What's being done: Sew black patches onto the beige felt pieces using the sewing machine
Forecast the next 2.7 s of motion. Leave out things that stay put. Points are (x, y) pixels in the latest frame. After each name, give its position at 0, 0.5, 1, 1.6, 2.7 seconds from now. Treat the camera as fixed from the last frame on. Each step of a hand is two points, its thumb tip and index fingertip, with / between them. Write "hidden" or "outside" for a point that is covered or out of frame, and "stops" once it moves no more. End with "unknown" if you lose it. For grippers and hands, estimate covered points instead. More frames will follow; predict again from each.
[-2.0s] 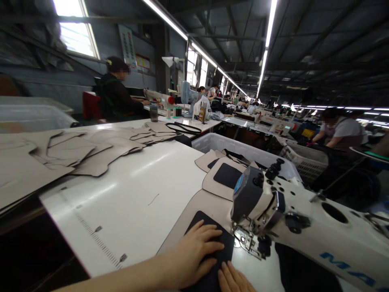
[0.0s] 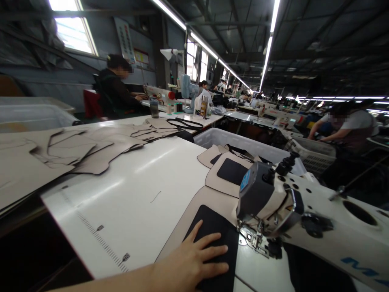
beige felt piece: (191, 235) (199, 233) (206, 240) (208, 236) (211, 225)
black patch: (213, 243) (216, 233) (221, 214) (223, 207) (221, 201)
left hand: outside/(235, 271) (221, 281)/(236, 253) (229, 252)/(238, 232) (230, 230)/(235, 228) (231, 257)/(242, 250)

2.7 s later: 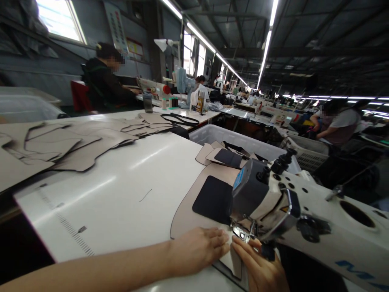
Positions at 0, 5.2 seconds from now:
beige felt piece: (204, 225) (208, 183)
black patch: (215, 200) (214, 173)
right hand: (252, 259)/(235, 245) outside/(224, 291)

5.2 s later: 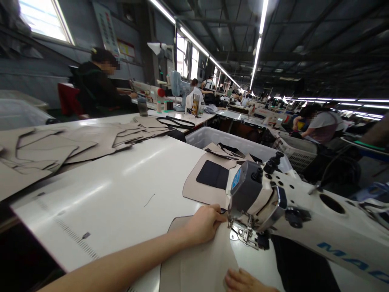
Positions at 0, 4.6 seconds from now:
beige felt piece: (201, 261) (182, 265)
right hand: outside/(226, 283) outside/(225, 268)

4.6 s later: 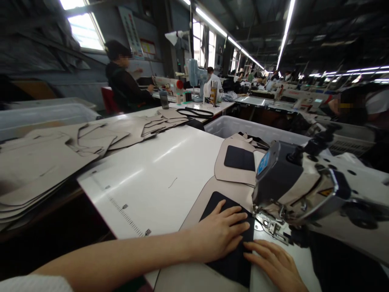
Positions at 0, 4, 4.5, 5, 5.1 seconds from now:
beige felt piece: (204, 243) (212, 224) (221, 222) (224, 215) (224, 217)
black patch: (228, 235) (230, 212) (232, 194) (237, 189) (236, 189)
left hand: (242, 240)/(254, 228) (239, 252)/(252, 239) (245, 228)/(253, 216) (244, 201)/(245, 208) (246, 214)/(246, 216)

